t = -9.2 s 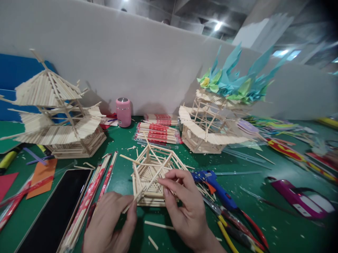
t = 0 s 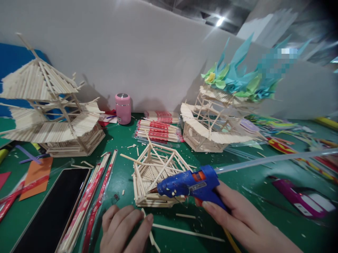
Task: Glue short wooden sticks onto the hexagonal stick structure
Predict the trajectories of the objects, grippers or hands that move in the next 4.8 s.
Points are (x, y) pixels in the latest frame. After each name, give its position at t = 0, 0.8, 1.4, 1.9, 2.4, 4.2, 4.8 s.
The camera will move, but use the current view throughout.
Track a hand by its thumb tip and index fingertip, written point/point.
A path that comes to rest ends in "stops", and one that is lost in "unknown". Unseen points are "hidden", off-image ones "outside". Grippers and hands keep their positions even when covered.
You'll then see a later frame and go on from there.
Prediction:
short wooden stick: hidden hidden hidden (127, 202) (131, 202) (139, 201) (139, 202)
blue hot glue gun: (196, 185) (203, 184) (216, 180) (226, 184) (198, 185) hidden (225, 173)
right hand: (202, 200)/(191, 189) (208, 199)/(196, 188) (225, 196)/(222, 203) (232, 198)/(233, 210) (202, 202)/(193, 191) unknown

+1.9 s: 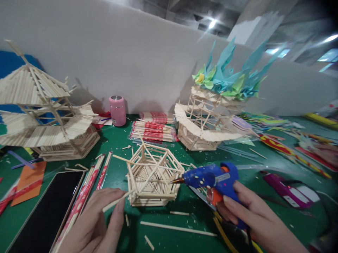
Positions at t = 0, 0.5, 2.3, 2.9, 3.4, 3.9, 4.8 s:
short wooden stick: (118, 200) (123, 200) (131, 200) stops
blue hot glue gun: (214, 179) (188, 181) hidden (217, 169) (211, 172) stops
left hand: (122, 202)/(122, 194) (122, 201)/(128, 197) (129, 204)/(135, 197) (127, 205)/(135, 198) (128, 206)/(135, 200) (128, 205)/(135, 198) (128, 205)/(135, 197)
right hand: (219, 192)/(221, 204) (192, 198)/(184, 188) unknown

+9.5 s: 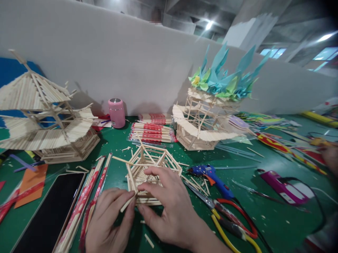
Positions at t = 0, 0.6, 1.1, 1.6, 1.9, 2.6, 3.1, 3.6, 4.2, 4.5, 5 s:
left hand: (130, 200)/(137, 194) (130, 204)/(137, 196) (130, 204)/(137, 196) (130, 204)/(136, 197) (130, 203)/(136, 196) (130, 201)/(135, 196) (131, 202)/(136, 196) (130, 202)/(136, 196) (130, 202)/(136, 195) (132, 200)/(133, 189) (130, 201)/(136, 196)

